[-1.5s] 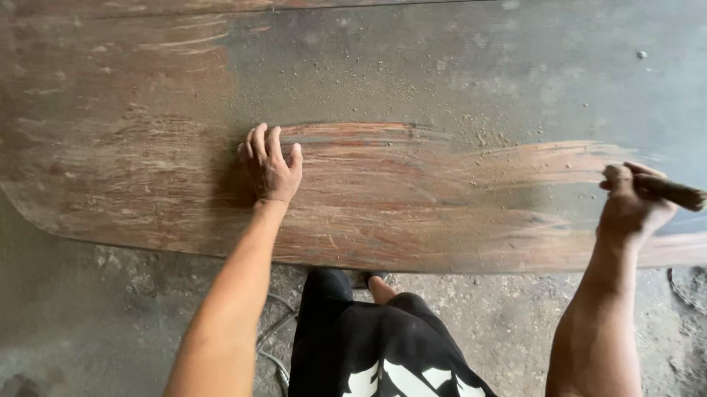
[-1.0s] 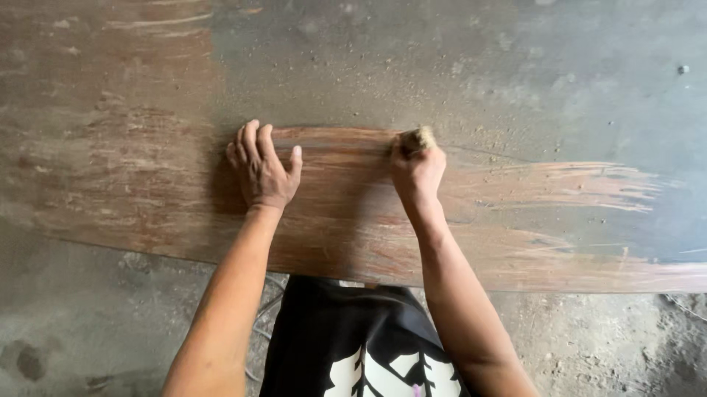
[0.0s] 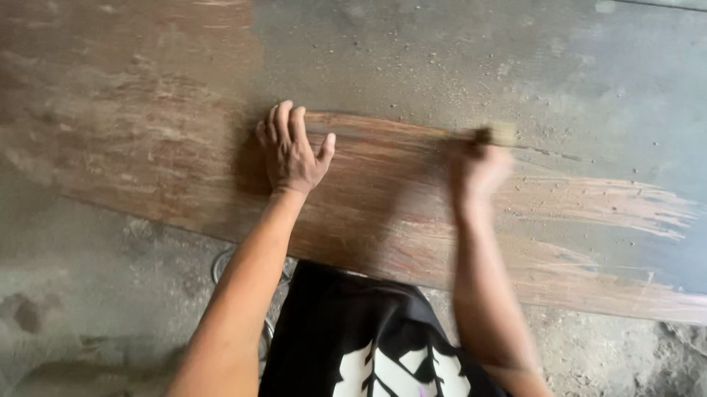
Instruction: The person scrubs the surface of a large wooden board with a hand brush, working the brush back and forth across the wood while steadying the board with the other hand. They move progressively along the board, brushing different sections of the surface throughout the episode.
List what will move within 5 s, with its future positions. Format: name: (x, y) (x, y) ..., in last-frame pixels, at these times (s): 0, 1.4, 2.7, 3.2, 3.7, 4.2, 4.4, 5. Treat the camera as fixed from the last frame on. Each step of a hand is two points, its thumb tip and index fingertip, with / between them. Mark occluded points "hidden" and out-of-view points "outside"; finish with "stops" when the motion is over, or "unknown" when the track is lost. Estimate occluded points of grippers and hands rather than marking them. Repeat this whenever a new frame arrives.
wooden-handled scraping brush: (490, 136) (626, 148) (415, 130) (431, 131) (412, 131) (394, 128) (694, 183) (650, 184)
left hand: (332, 135)/(299, 107) (323, 135)/(294, 109) (320, 133)/(291, 106) (320, 131)/(292, 106) (322, 133)/(292, 106) (321, 133)/(293, 108) (323, 135)/(295, 110) (317, 130)/(290, 107)
right hand: (483, 134)/(472, 140) (586, 148)/(575, 149) (459, 138)/(448, 150) (469, 134)/(453, 147) (450, 133)/(440, 146) (442, 128)/(426, 128) (593, 148)/(587, 160) (608, 167)/(593, 178)

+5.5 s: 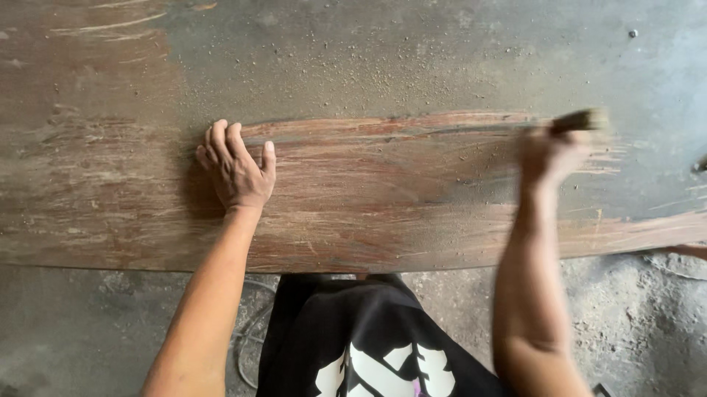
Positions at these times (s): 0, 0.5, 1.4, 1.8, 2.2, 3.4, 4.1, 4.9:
wooden-handled scraping brush: (572, 122) (551, 120) (588, 129) (492, 123) (353, 159) (573, 123) (472, 126) (491, 134)
right hand: (512, 124)/(504, 134) (510, 122)/(505, 124) (529, 126)/(525, 133) (460, 128)/(460, 135) (392, 152)/(386, 152) (524, 118)/(517, 129) (463, 130)/(462, 141) (457, 138)/(455, 150)

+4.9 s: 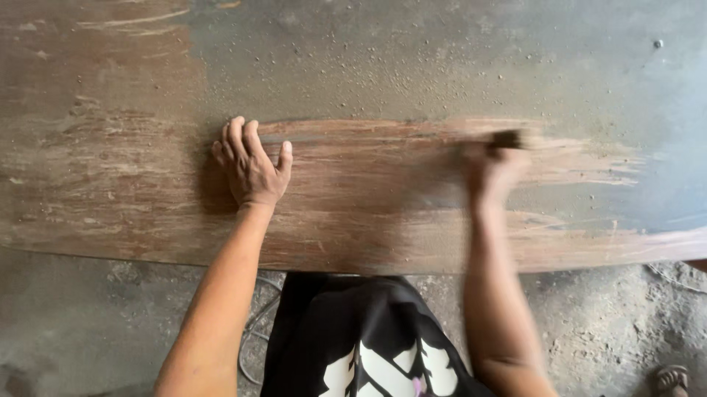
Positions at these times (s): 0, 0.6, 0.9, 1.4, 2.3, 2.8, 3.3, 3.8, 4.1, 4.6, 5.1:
wooden-handled scraping brush: (505, 140) (371, 166) (458, 203) (479, 222) (411, 301) (470, 291) (525, 206) (570, 211) (524, 200) (533, 190) (610, 193)
left hand: (286, 143)/(252, 122) (285, 137)/(254, 117) (297, 130)/(269, 114) (291, 230)/(270, 215) (250, 197)/(230, 177) (245, 180)/(230, 168) (310, 137)/(290, 114) (317, 145)/(292, 119) stops
right hand: (470, 143)/(468, 155) (391, 163)/(390, 167) (430, 195)/(433, 193) (449, 216)/(453, 214) (392, 271)/(395, 271) (444, 266)/(450, 262) (490, 189)/(486, 191) (502, 192)/(493, 208) (492, 189)/(489, 200) (508, 184)/(504, 195) (528, 181)/(520, 195)

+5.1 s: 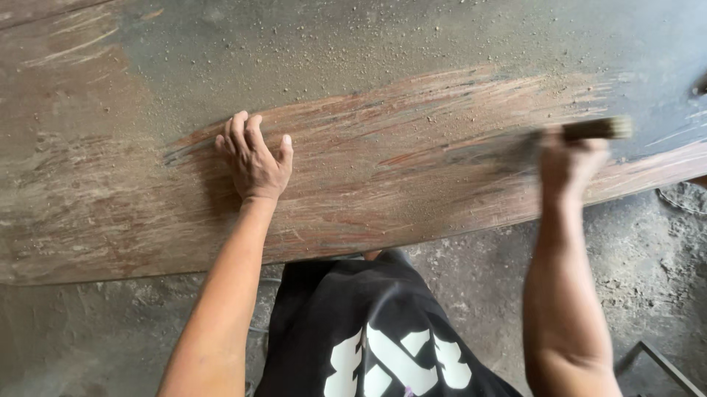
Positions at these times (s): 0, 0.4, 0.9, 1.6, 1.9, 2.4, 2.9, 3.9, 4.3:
wooden-handled scraping brush: (590, 129) (534, 134) (567, 137) (461, 92) (616, 64) (625, 56) (600, 61) (604, 68) (408, 88)
right hand: (505, 133)/(499, 150) (498, 134)/(495, 148) (490, 137)/(493, 149) (446, 96)/(440, 113) (547, 75)/(537, 84) (535, 71)/(531, 81) (542, 72)/(530, 76) (541, 75)/(530, 81) (411, 97)/(403, 104)

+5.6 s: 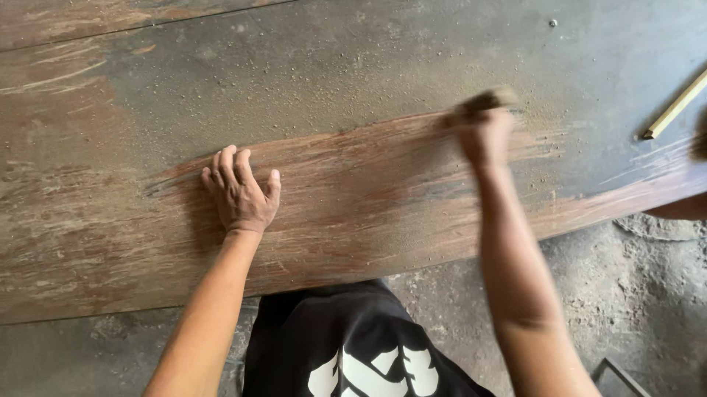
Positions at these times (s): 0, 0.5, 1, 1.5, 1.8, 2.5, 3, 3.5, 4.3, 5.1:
wooden-handled scraping brush: (484, 103) (423, 109) (336, 134) (363, 125) (536, 87) (493, 105) (442, 177) (492, 275) (457, 337) (457, 234)
left hand: (276, 171)/(247, 151) (276, 171)/(246, 149) (275, 170)/(245, 149) (275, 170)/(245, 148) (277, 172)/(248, 151) (277, 171)/(246, 149) (273, 161)/(245, 143) (286, 182)/(263, 164) (181, 303)/(175, 294) (158, 314)/(143, 301)
right hand: (482, 102)/(480, 119) (410, 110)/(407, 124) (368, 127)/(354, 123) (400, 112)/(393, 125) (502, 96)/(498, 102) (488, 111)/(487, 107) (430, 174)/(422, 179) (453, 254)/(455, 257) (418, 316)/(424, 312) (432, 227)/(437, 229)

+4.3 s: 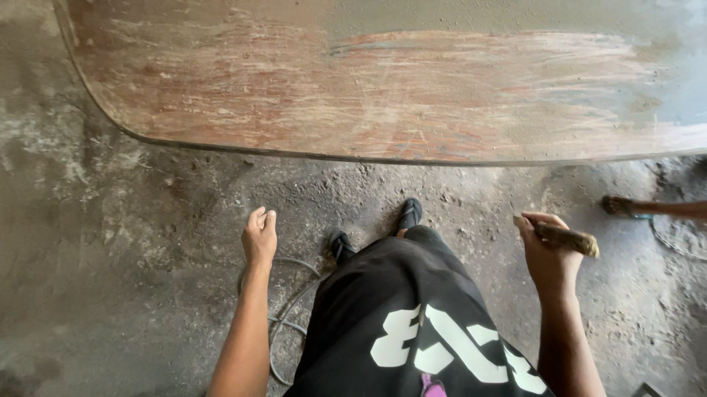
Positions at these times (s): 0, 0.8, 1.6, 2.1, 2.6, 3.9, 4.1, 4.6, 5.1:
wooden-handled scraping brush: (560, 236) (546, 171) (437, 177) (385, 174) (459, 172) (485, 170) (450, 174) (510, 169) (501, 181)
left hand: (272, 208)/(264, 204) (262, 203)/(249, 191) (354, 113)/(344, 83) stops
right hand: (520, 220)/(525, 217) (521, 165)/(526, 167) (420, 168)/(415, 175) (404, 162)/(404, 176) (440, 160)/(432, 169) (443, 162)/(440, 167) (439, 166)/(442, 171) (471, 162)/(471, 163) (461, 166)/(461, 172)

